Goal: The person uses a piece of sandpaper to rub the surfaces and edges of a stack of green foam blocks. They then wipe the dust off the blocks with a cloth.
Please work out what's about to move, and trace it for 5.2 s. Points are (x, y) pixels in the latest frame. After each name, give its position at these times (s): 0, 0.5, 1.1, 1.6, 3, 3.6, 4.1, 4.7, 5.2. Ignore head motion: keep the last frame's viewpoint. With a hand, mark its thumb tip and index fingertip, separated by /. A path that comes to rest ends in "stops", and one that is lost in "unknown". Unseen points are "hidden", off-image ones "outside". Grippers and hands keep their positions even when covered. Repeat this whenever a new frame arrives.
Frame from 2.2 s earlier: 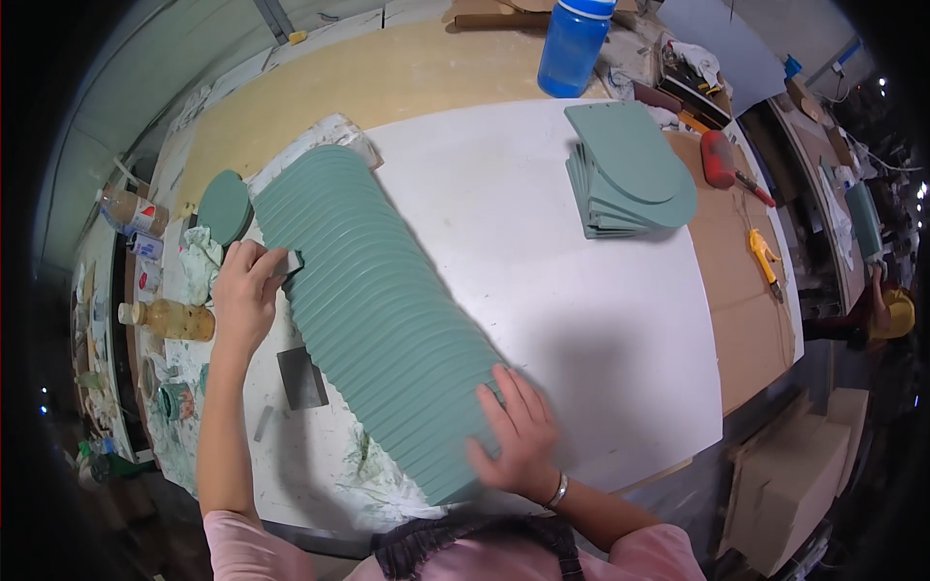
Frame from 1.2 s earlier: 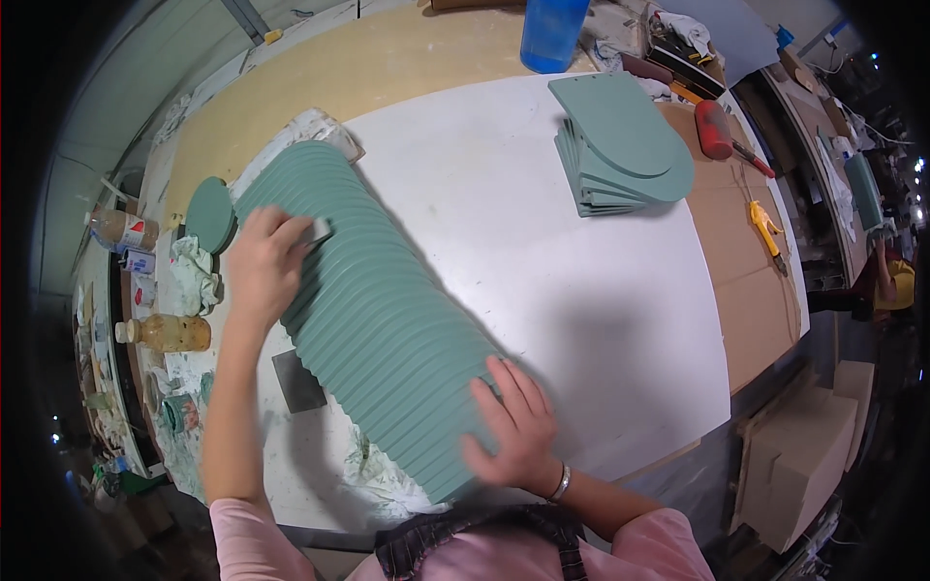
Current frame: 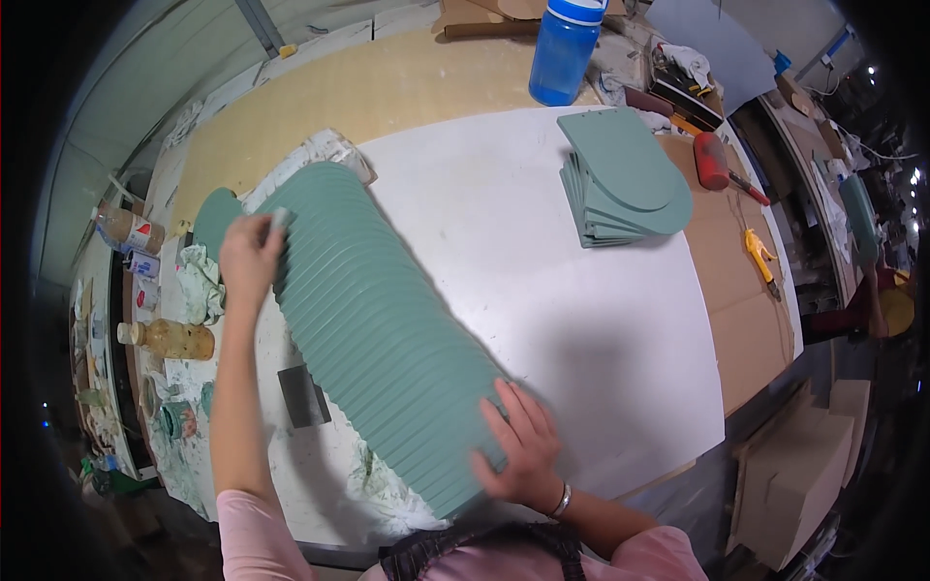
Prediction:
small folded grey sandpaper piece: (279, 221) (345, 188) (337, 174) (321, 156) (282, 173) (263, 234) (293, 212) (315, 220) (337, 195)
left hand: (279, 227)/(271, 218) (332, 196)/(334, 179) (325, 187)/(328, 170) (322, 166)/(309, 161) (283, 177)/(273, 169) (256, 245)/(255, 228) (289, 220)/(290, 202) (308, 233)/(311, 213) (328, 204)/(331, 185)
right hand: (483, 449)/(487, 403) (477, 452)/(489, 405) (475, 451)/(484, 406) (482, 452)/(489, 408) (482, 448)/(491, 403) (492, 444)/(499, 400) (498, 440)/(503, 399) stops

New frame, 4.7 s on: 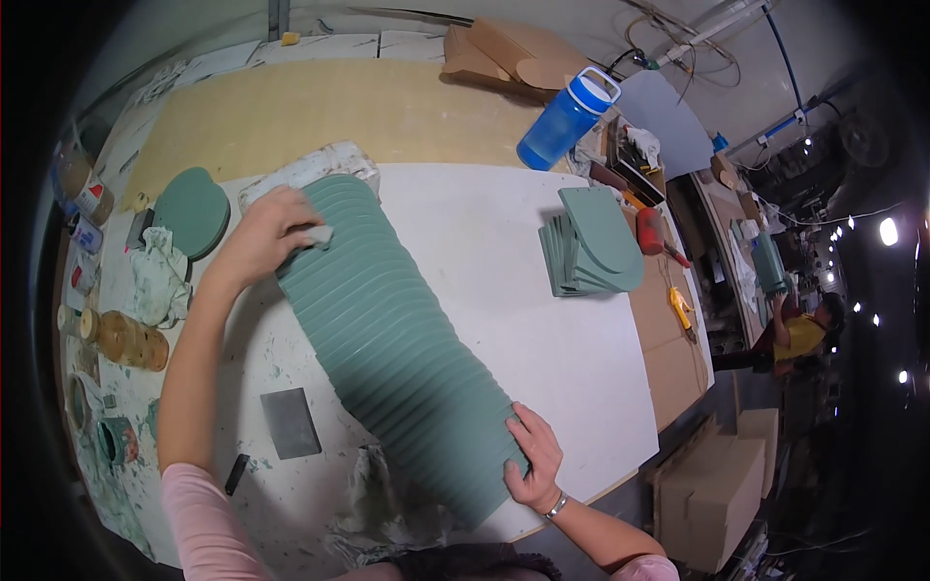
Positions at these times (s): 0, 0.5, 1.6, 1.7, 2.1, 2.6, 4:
small folded grey sandpaper piece: (320, 234) (346, 213) (322, 244) (334, 233) (332, 231) (332, 219) (335, 279)
left hand: (308, 247)/(317, 225) (334, 220)/(343, 200) (307, 256)/(312, 238) (320, 242)/(324, 226) (318, 240)/(322, 227) (325, 236)/(325, 216) (324, 287)/(329, 266)

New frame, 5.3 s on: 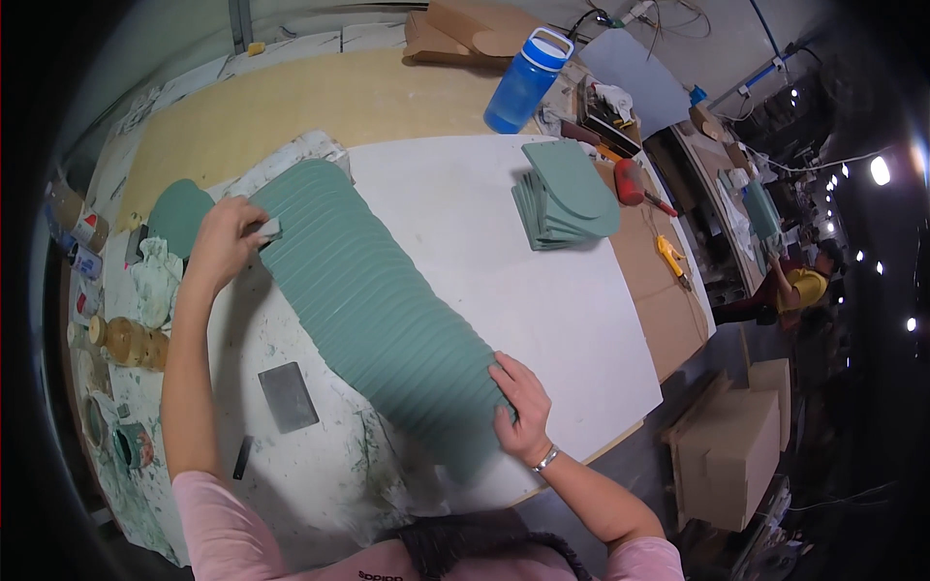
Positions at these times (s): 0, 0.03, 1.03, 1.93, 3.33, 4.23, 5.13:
small folded grey sandpaper piece: (269, 228) (267, 230) (301, 183) (288, 226) (269, 255) (304, 272) (314, 212)
left hand: (271, 235)/(269, 217) (270, 235)/(268, 218) (295, 192)/(284, 189) (281, 236)/(277, 220) (255, 272)/(251, 249) (295, 264)/(292, 260) (305, 228)/(306, 210)

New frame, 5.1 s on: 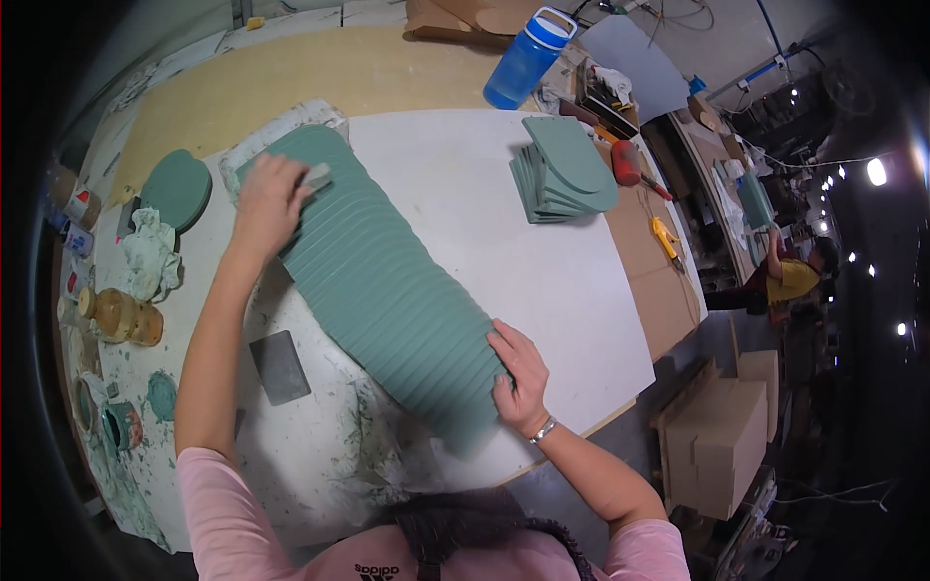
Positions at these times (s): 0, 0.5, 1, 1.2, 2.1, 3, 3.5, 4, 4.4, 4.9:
small folded grey sandpaper piece: (317, 177) (264, 255) (250, 259) (267, 222) (252, 216) (315, 174) (235, 156) (310, 127) (258, 148) (245, 158)
left hand: (307, 194)/(309, 175) (248, 258)/(259, 235) (239, 257)/(243, 238) (248, 235)/(253, 215) (234, 229)/(241, 213) (293, 189)/(286, 179) (246, 156)/(233, 164) (298, 131)/(287, 131) (253, 156)/(240, 159) (242, 168)/(231, 164)

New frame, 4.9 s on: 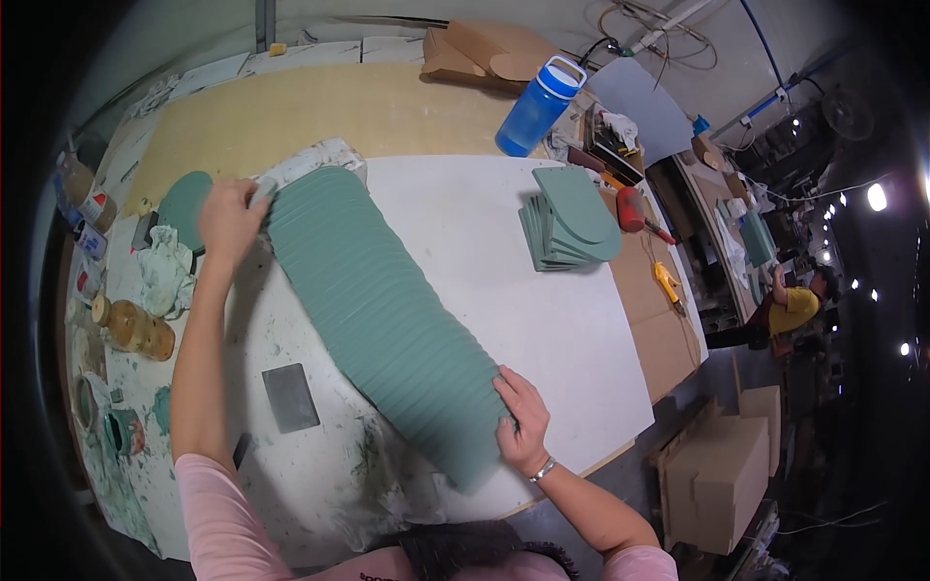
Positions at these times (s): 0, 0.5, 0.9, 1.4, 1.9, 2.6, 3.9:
small folded grey sandpaper piece: (264, 189) (339, 150) (332, 152) (301, 182) (286, 207) (273, 231) (330, 280)
left hand: (261, 198)/(251, 194) (321, 160)/(322, 153) (317, 164)/(318, 158) (285, 196)/(288, 177) (274, 223)/(278, 202) (260, 249)/(264, 229) (315, 289)/(301, 279)

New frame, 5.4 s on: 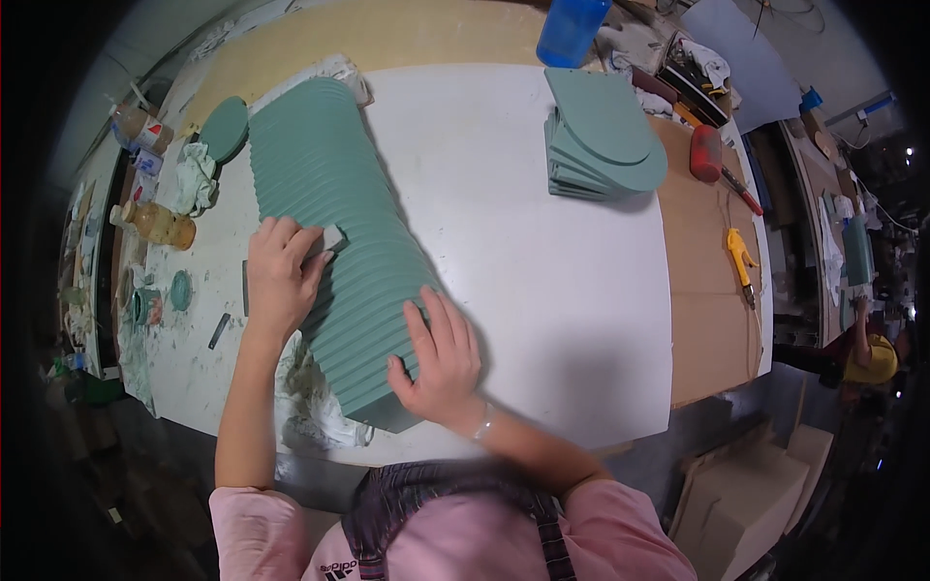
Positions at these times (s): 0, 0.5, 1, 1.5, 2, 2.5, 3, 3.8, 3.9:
small folded grey sandpaper piece: (333, 238) (313, 251) (295, 246) (340, 203) (378, 281) (377, 271) (343, 294) (325, 327) (363, 322)
left hand: (311, 260)/(304, 239) (306, 261)/(304, 242) (292, 257)/(288, 240) (326, 220)/(326, 201) (352, 302)/(356, 275) (355, 290)/(362, 268) (334, 302)/(339, 283) (335, 343)/(321, 332) (369, 336)/(354, 324)

